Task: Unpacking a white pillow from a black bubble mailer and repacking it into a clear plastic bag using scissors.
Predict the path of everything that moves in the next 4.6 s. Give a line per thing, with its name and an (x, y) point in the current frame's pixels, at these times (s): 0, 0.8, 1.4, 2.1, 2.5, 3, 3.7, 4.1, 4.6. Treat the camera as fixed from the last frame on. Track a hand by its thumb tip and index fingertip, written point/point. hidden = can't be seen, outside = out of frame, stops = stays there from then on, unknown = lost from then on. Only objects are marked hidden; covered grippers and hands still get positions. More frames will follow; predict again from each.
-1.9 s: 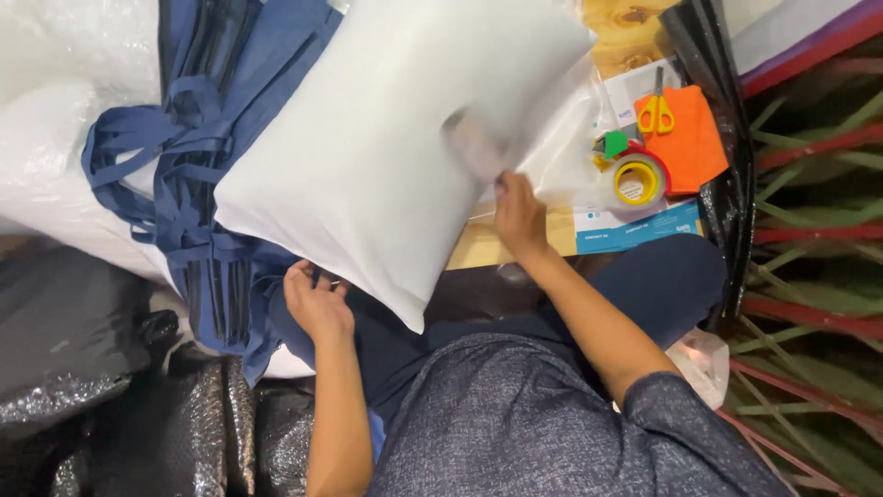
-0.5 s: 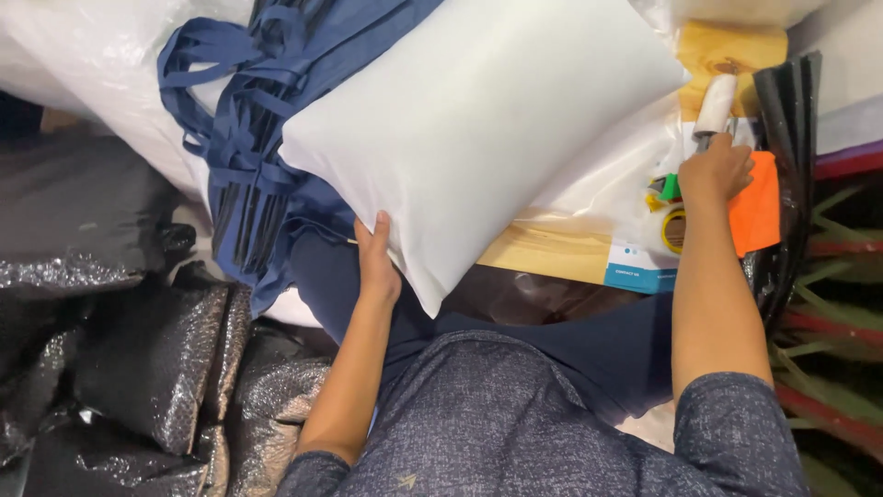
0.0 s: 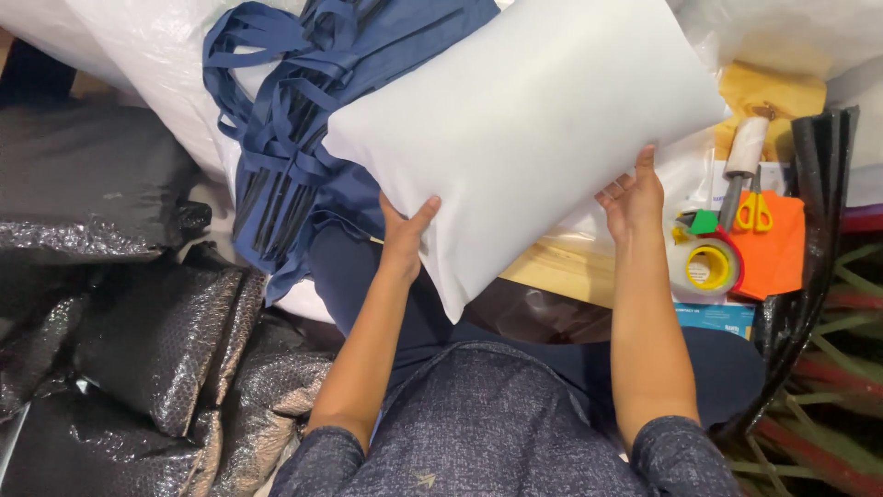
white pillow: (517, 131) (577, 130) (571, 134) (573, 145) (596, 145) (550, 146) (417, 86) (445, 76) (379, 26)
clear plastic bag: (662, 186) (662, 186) (662, 186) (662, 186) (662, 186) (662, 186) (662, 186) (662, 186) (589, 135)
left hand: (441, 197)/(387, 181) (481, 215)/(437, 197) (372, 219)/(382, 200) (367, 211)/(365, 193) (385, 209)/(392, 187) (441, 197)/(405, 192) (250, 90)/(217, 48) (416, 159)/(441, 129) (342, 12)/outside
right hand: (648, 140)/(635, 148) (674, 161)/(706, 154) (623, 169)/(641, 132) (613, 185)/(629, 160) (631, 452)/(621, 441) (663, 149)/(692, 172) (580, 174)/(587, 175) (558, 226)/(571, 194) (573, 225)/(580, 212)

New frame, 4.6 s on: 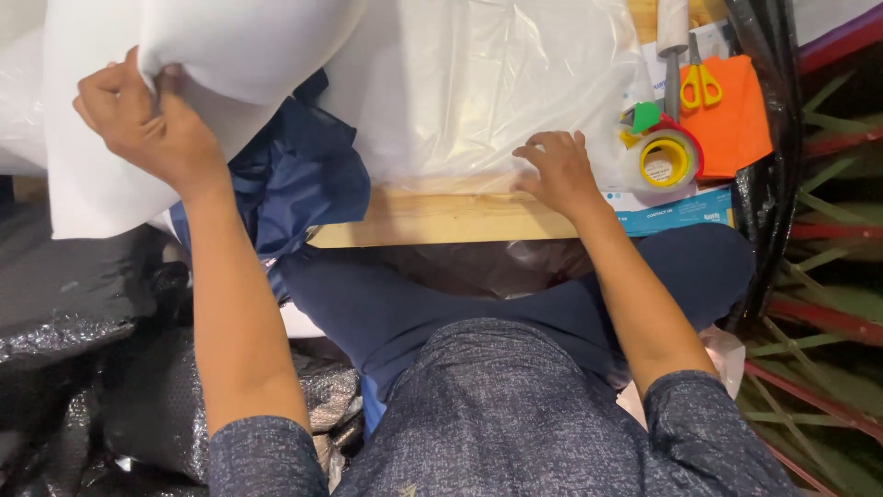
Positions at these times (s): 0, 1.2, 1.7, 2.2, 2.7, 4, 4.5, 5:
white pillow: (186, 76) (185, 76) (207, 75) (221, 80) (237, 77) (263, 100) stops
clear plastic bag: (483, 90) (477, 59) (499, 79) (516, 73) (526, 60) (584, 52) (569, 47) (578, 56)
tape roll in red dispenser: (664, 159) (664, 159) (664, 159) (664, 159) (664, 159) (676, 127) (694, 119) (673, 172)
left hand: (170, 65)/(157, 47) (152, 96)/(136, 84) (189, 109)/(180, 88) (222, 125)/(224, 105) (240, 122)/(247, 102) (538, 81)/(535, 69) (453, 41)/(459, 29) (499, 11)/outside
right hand: (522, 177)/(524, 162) (533, 103)/(530, 90) (505, 168)/(517, 141) (541, 115)/(542, 115) (585, 49)/(584, 42) (674, 113)/(741, 60) (659, 136)/(731, 80) (636, 189)/(697, 138)

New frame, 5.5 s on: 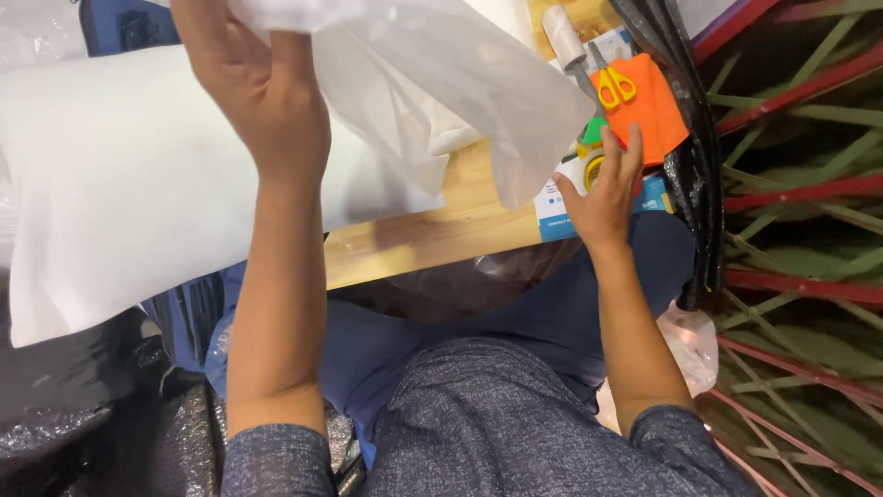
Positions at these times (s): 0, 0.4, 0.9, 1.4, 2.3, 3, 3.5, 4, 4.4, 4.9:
clear plastic bag: (427, 127) (402, 156) (435, 213) (330, 193) (328, 192) (318, 209) (225, 234) (180, 223) (175, 226) (188, 188)
right hand: (563, 176)/(604, 129) (521, 159)/(533, 131) (531, 185)/(541, 169) (570, 167)/(578, 161) (544, 14)/(546, 14) (521, 54)/(531, 65) (414, 97)/(426, 114) (414, 169)/(420, 125) (410, 191)/(419, 155) (399, 169)/(418, 167)

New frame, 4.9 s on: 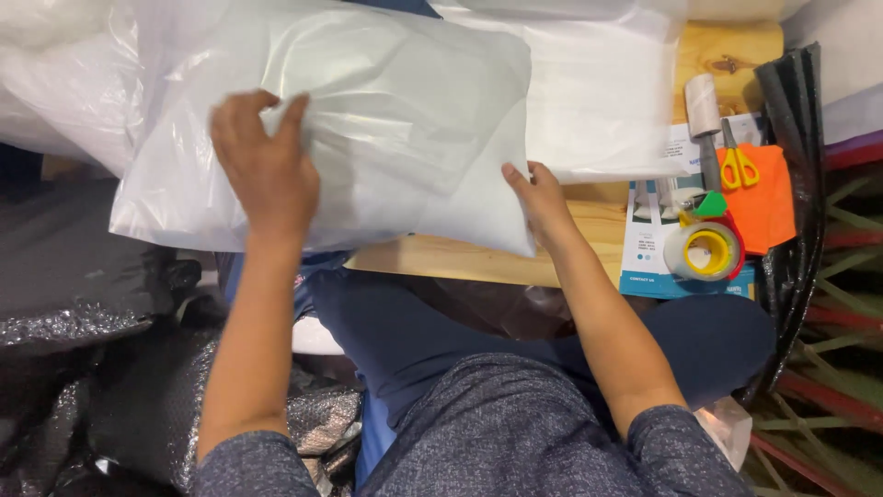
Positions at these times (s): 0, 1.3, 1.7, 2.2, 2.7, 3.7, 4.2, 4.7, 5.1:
white pillow: (338, 131) (363, 159) (434, 160) (527, 212) stops
clear plastic bag: (317, 124) (241, 92) (212, 60) (315, 43) (367, 116) outside (443, 93) (459, 45) (453, 44)
left hand: (298, 136)/(313, 100) (167, 117)/(167, 107) outside (512, 7)/(516, 7) (439, 205)/(422, 171) outside (296, 1)/outside (431, 174)/(444, 162) (428, 148)/(431, 141)
right hand: (507, 166)/(519, 169) (429, 104)/(453, 93) (547, 174)/(549, 166) (618, 172)/(662, 131) (539, 85)/(533, 68) (761, 42)/(757, 16) (615, 107)/(615, 89) (664, 77)/(666, 71) (673, 62)/(678, 42)

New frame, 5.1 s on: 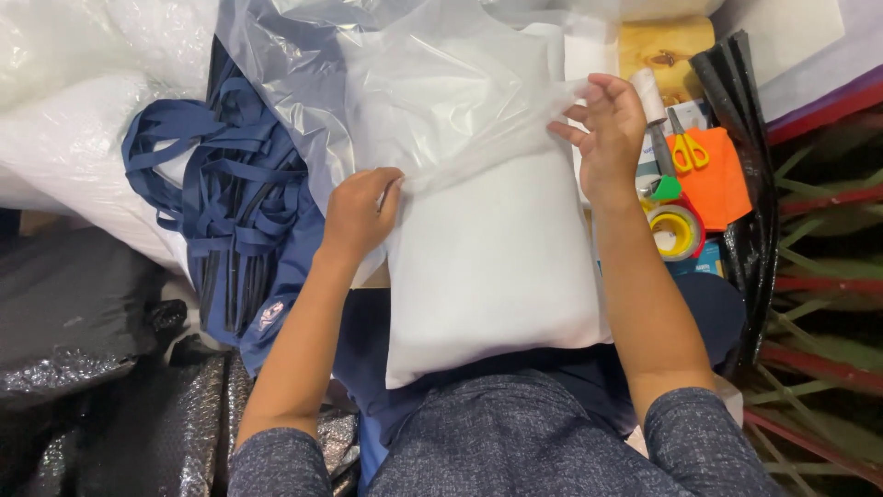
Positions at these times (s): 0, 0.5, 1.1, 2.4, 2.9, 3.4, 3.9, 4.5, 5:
white pillow: (480, 214) (480, 214) (480, 214) (475, 205) (603, 174) (633, 174) (520, 200) (486, 220) (467, 219)
clear plastic bag: (407, 94) (406, 108) (389, 124) (382, 99) (306, 43) (367, 61) (318, 46) (321, 23) (357, 45)
left hand: (394, 183)/(396, 177) (379, 172)/(386, 173) (302, 123)/(303, 118) (266, 22)/(269, 15) outside outside/(346, 11) outside outside/(487, 16) (500, 148)/(521, 106)
right hand: (594, 96)/(596, 79) (527, 110)/(543, 103) (524, 125)/(532, 123) (537, 103)/(555, 81) (709, 165)/(743, 144) (745, 192)/(776, 171) (579, 149)/(606, 126) (465, 140)/(487, 125) (514, 92)/(533, 34)

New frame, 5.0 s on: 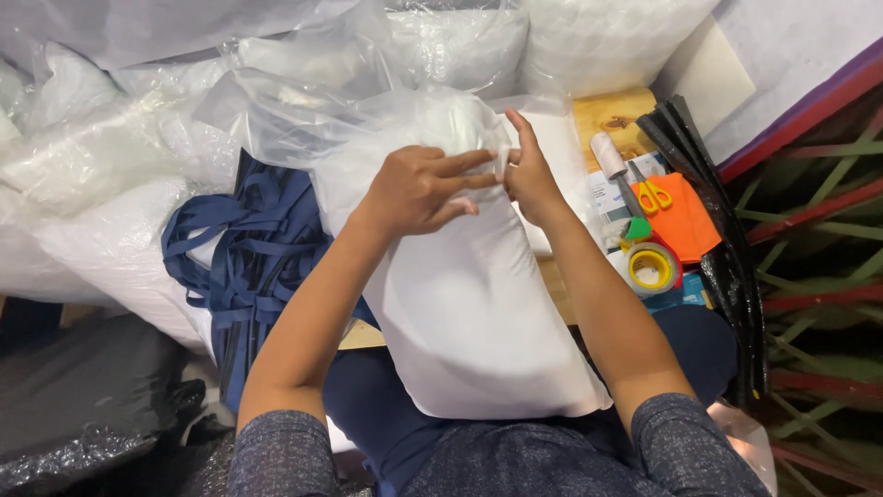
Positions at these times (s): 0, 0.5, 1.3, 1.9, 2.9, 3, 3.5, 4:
white pillow: (462, 269) (447, 271) (494, 277) (507, 282) (492, 290) stops
clear plastic bag: (366, 138) (376, 138) (472, 219) (498, 215) (486, 245) (487, 249) (485, 255) (486, 274)
left hand: (482, 208)/(498, 174) (328, 204)/(316, 201) (402, 320)/(410, 300) (420, 303)/(417, 295) (410, 326)/(397, 300) (389, 300)/(384, 279) (412, 284)/(397, 266) (383, 298)/(387, 277)
right hand: (498, 164)/(509, 118) (510, 175)/(509, 168) (590, 334)/(592, 339) (610, 231)/(620, 221) (587, 298)/(591, 273) (614, 267)/(607, 256) (572, 273)/(596, 244) (612, 278)/(599, 272)

